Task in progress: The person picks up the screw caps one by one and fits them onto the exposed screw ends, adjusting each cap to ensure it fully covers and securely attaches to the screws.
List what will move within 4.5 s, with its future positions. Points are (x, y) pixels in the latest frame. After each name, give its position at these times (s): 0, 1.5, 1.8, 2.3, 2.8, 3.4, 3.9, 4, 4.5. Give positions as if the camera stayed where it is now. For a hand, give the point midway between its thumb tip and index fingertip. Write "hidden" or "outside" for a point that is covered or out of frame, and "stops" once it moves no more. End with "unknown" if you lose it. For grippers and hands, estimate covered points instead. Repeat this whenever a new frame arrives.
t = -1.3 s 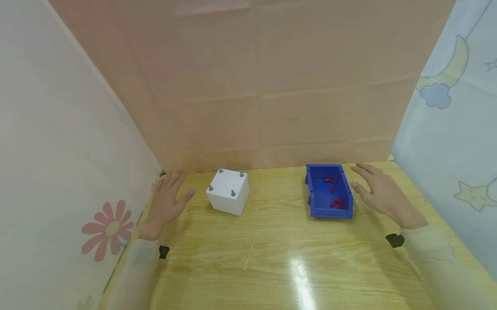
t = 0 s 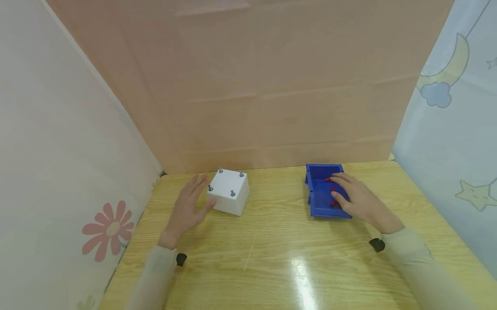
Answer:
right hand: (336, 188) (328, 192) (326, 193) (323, 195) (320, 198) stops

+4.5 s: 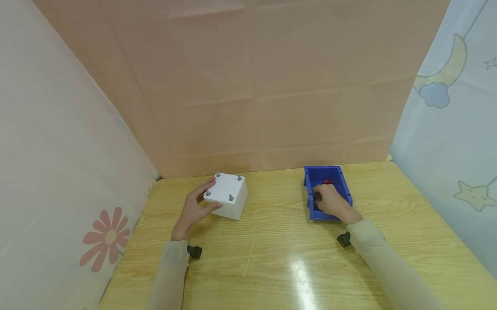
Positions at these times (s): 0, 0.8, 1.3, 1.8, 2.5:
right hand: (322, 203) (320, 196) (321, 195) (320, 192) (318, 190)

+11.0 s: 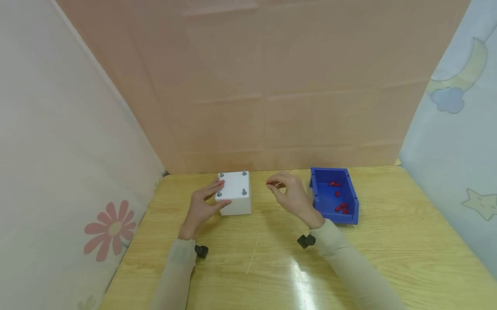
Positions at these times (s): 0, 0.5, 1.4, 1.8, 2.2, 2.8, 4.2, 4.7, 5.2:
small red screw cap: (268, 184) (265, 185) (258, 184) (256, 184) (255, 185) (252, 186) (249, 186) stops
right hand: (270, 187) (267, 187) (261, 186) (259, 187) (257, 188) (254, 188) (251, 188) stops

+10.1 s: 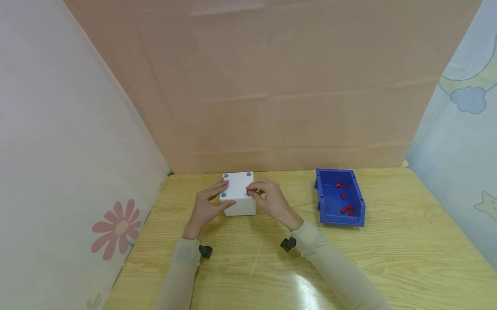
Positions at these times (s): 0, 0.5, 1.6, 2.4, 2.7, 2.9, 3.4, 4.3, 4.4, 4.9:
right hand: (250, 193) (250, 193) (255, 192) (260, 192) (263, 192) (264, 192) (270, 193) (282, 188) (284, 188) (290, 186)

